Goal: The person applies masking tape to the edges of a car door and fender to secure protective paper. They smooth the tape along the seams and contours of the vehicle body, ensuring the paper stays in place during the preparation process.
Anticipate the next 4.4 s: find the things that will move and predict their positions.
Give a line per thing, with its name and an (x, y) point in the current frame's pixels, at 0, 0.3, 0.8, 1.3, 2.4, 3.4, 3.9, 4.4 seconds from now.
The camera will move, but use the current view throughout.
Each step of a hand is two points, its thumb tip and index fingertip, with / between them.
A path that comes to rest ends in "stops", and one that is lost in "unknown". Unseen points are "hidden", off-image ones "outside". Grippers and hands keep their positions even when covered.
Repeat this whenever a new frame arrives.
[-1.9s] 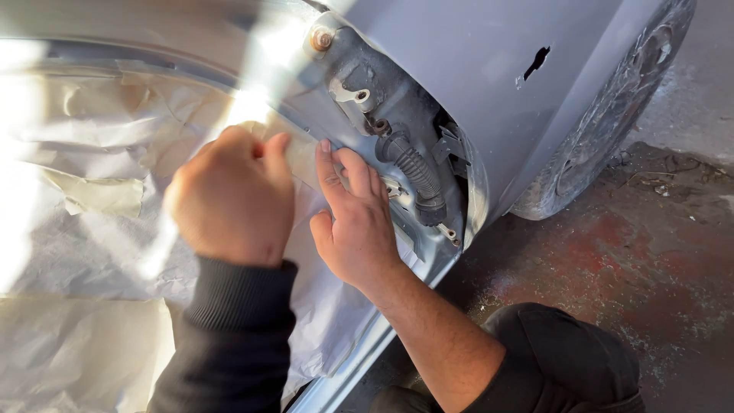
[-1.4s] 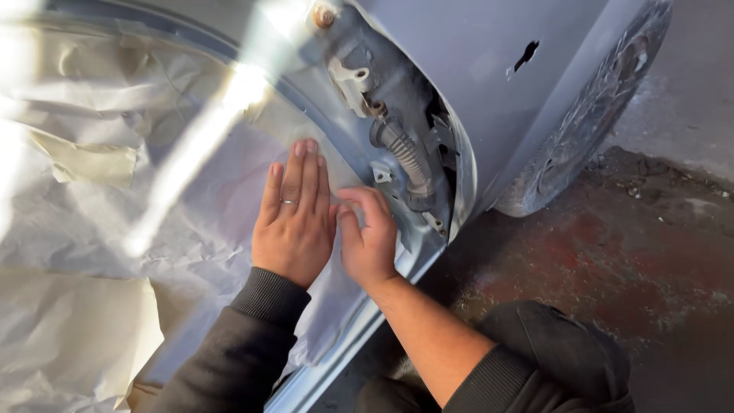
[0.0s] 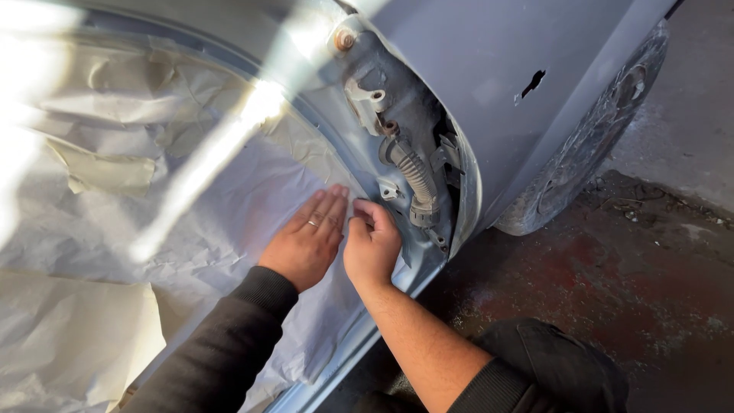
left hand: (341, 230)/(345, 195) (346, 245)/(351, 222) (344, 215)/(347, 188) (325, 190)/(325, 146) (338, 179)/(319, 137) (328, 173)/(323, 135) (306, 2)/outside outside
right hand: (355, 222)/(353, 205) (371, 222)/(368, 212) (365, 222)/(362, 205) (369, 223)/(376, 210) (365, 224)/(373, 215) (363, 227)/(373, 215) (307, 278)/(303, 276) (286, 410)/(298, 389)

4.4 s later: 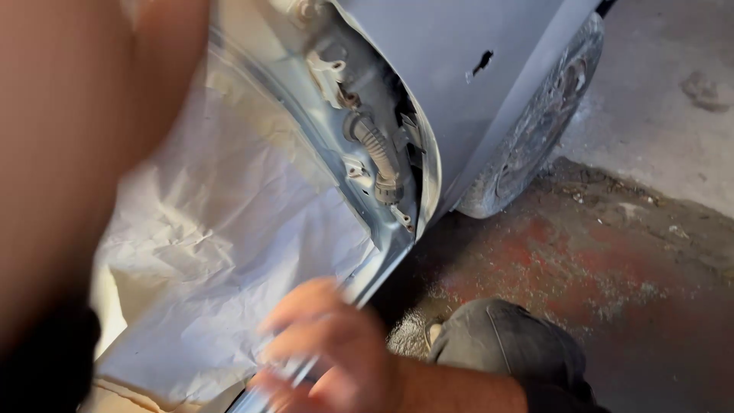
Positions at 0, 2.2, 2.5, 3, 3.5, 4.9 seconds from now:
short strip of masking tape: hidden hidden (292, 354) (345, 269) (355, 279) (358, 355)
left hand: outside (159, 370)/(138, 363) (279, 355)/(244, 357) (322, 259)/(318, 249) (337, 271)/(338, 263) (329, 345)/(331, 344)
right hand: (260, 375)/(272, 354) outside (320, 38)/(310, 26) (372, 268)/(371, 268) (390, 263)/(398, 234) (368, 256)/(363, 224)

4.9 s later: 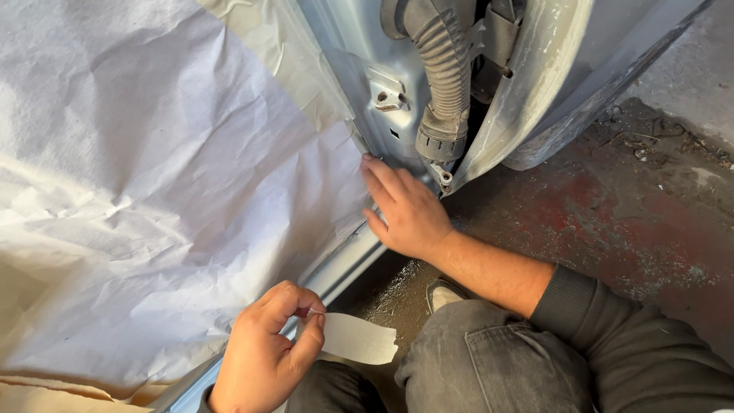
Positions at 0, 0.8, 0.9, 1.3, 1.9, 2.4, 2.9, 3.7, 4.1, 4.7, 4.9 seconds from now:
short strip of masking tape: (353, 338) (354, 327) (357, 329) (355, 331) (358, 334) (352, 317) (337, 302) (364, 282) (362, 275) (362, 273) (376, 277)
left hand: (315, 325)/(318, 323) (331, 314)/(329, 308) (332, 314)/(330, 309) (331, 316)/(328, 312) (332, 318)/(330, 314) (330, 305)/(327, 299) (324, 296)/(315, 285) (348, 287)/(342, 269) (348, 284)/(336, 267) (348, 277)/(337, 263) (353, 279)/(348, 263)
right hand: (365, 209)/(362, 168) (396, 236)/(392, 228) (396, 228)/(393, 207) (391, 211)/(374, 193) (369, 209)/(366, 205) (371, 225)/(361, 213) (366, 234)/(352, 226) (371, 233)/(361, 233) (373, 251)/(355, 242) (386, 212)/(369, 203) (401, 243)/(397, 230)

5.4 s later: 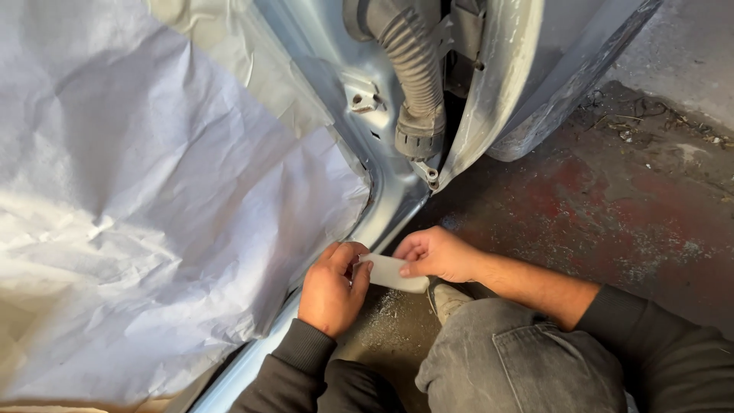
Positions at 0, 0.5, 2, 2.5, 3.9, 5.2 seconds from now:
short strip of masking tape: (391, 273) (353, 178) (350, 171) (346, 168) (323, 168) (319, 149)
left hand: (368, 268)/(365, 254) (336, 158)/(314, 157) (327, 137)/(318, 152) (328, 134)/(316, 151) (349, 215)/(359, 173) (346, 176)/(332, 157)
right hand: (403, 273)/(398, 260) (377, 196)/(386, 191) (364, 174)/(359, 167) (364, 178)/(359, 167) (363, 239)/(382, 250) (366, 223)/(354, 195)

